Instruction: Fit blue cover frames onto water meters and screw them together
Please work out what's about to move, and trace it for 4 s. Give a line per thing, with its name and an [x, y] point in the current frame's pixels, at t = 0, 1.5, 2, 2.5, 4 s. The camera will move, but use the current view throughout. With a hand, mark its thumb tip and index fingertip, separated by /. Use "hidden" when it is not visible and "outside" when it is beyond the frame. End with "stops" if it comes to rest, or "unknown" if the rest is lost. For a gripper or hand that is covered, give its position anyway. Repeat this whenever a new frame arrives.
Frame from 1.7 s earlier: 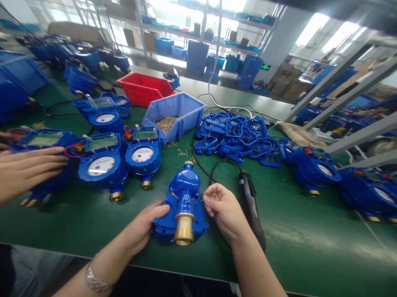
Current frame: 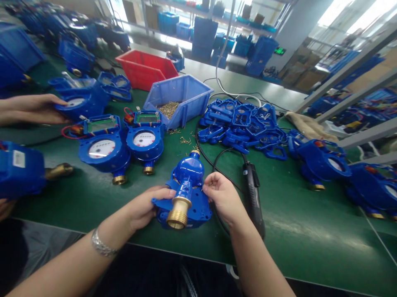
blue water meter with cover frame: [185, 191] [184, 198] [189, 193] [194, 189] [189, 187]
right hand: [200, 188]/[206, 183] [206, 216]/[218, 202] [246, 190]/[243, 195] [249, 195]/[246, 194] [187, 224]/[193, 224]

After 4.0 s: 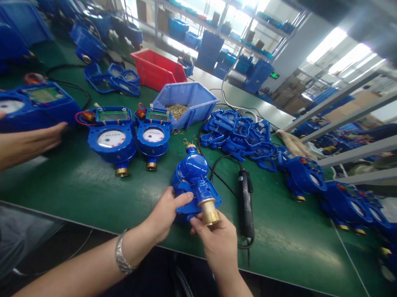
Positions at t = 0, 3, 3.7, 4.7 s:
blue water meter with cover frame: [194, 186] hidden [221, 205] [219, 207]
black electric screwdriver: [246, 205] [253, 176] [291, 198] [296, 206]
right hand: [191, 219]/[195, 221] [246, 169]/[255, 160] [262, 199]/[272, 186] [267, 209]/[277, 188]

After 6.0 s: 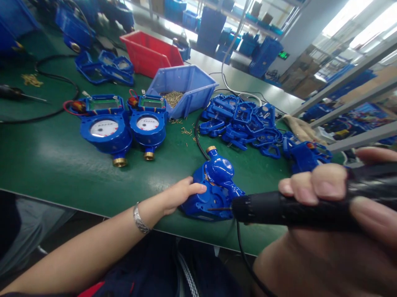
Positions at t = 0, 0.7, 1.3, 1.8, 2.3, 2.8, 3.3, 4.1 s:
blue water meter with cover frame: [214, 190] [208, 176] [210, 172] [214, 184] [214, 184] [213, 190] [211, 193] [213, 189]
black electric screwdriver: [316, 206] [285, 168] [280, 169] [291, 168] [295, 171] [295, 173] [301, 175] [311, 148]
left hand: [210, 188]/[209, 184] [207, 186]/[205, 182] [207, 187]/[205, 182] [188, 143]/[187, 145] [198, 156]/[197, 159] [211, 182]/[208, 188] [209, 179]/[210, 184] [209, 190]/[204, 182]
right hand: [354, 178]/[368, 146] [242, 175]/[257, 157] [243, 176]/[255, 159] [243, 181]/[257, 157] [245, 182]/[260, 158] [246, 184]/[260, 158] [251, 184]/[265, 155] [279, 141]/[303, 128]

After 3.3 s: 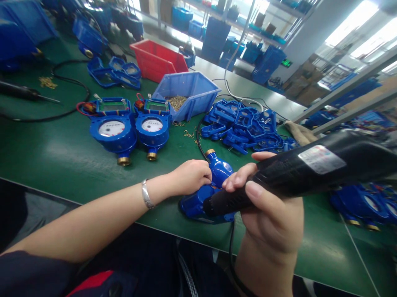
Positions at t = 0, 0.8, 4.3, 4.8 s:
blue water meter with cover frame: [210, 191] [212, 188] [271, 205] [271, 179]
black electric screwdriver: [292, 175] [304, 152] [285, 194] [282, 193]
left hand: [209, 180]/[210, 185] [208, 191]/[204, 183] [225, 203]/[252, 188] [251, 185]/[247, 167]
right hand: [246, 183]/[260, 157] [273, 144]/[296, 133] [306, 176]/[304, 182] [284, 210]/[281, 207]

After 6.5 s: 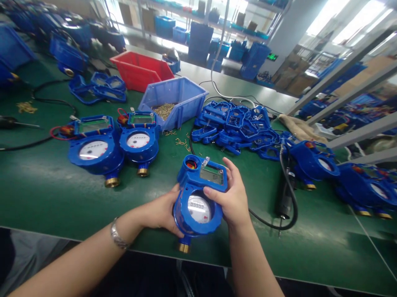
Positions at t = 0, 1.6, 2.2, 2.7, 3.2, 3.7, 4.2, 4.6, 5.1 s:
blue water meter with cover frame: [200, 198] [197, 201] [198, 202] [204, 203] [222, 204] [218, 211] [217, 208] [201, 203] [191, 202]
left hand: [185, 241]/[198, 194] [196, 241]/[193, 203] [190, 235]/[187, 202] [201, 200]/[200, 189] [215, 236]/[213, 200] [207, 245]/[217, 220] [205, 240]/[203, 202] [196, 213]/[201, 193] [185, 200]/[185, 183]
right hand: [202, 187]/[222, 158] [177, 237]/[195, 203] [194, 241]/[199, 204] [202, 218]/[228, 181] [247, 203]/[225, 195] [236, 212]/[221, 203] [231, 220]/[220, 195] [198, 211]/[218, 185] [203, 199]/[207, 186]

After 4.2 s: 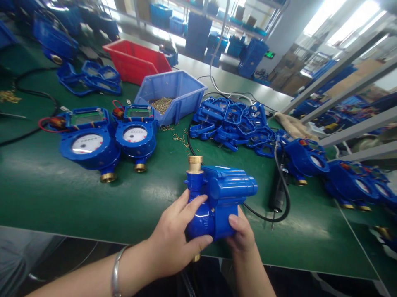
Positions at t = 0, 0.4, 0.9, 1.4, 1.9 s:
blue water meter with cover frame: [216, 202] [200, 198] [190, 196] [180, 172] [180, 153]
left hand: [204, 233]/[202, 197] [197, 207]/[201, 188] [185, 195]/[184, 178] [171, 178]/[164, 162] [181, 172]/[187, 157]
right hand: [230, 214]/[219, 190] [198, 206]/[217, 180] [203, 194]/[206, 181] [189, 170]/[197, 163] [259, 152]/[272, 137]

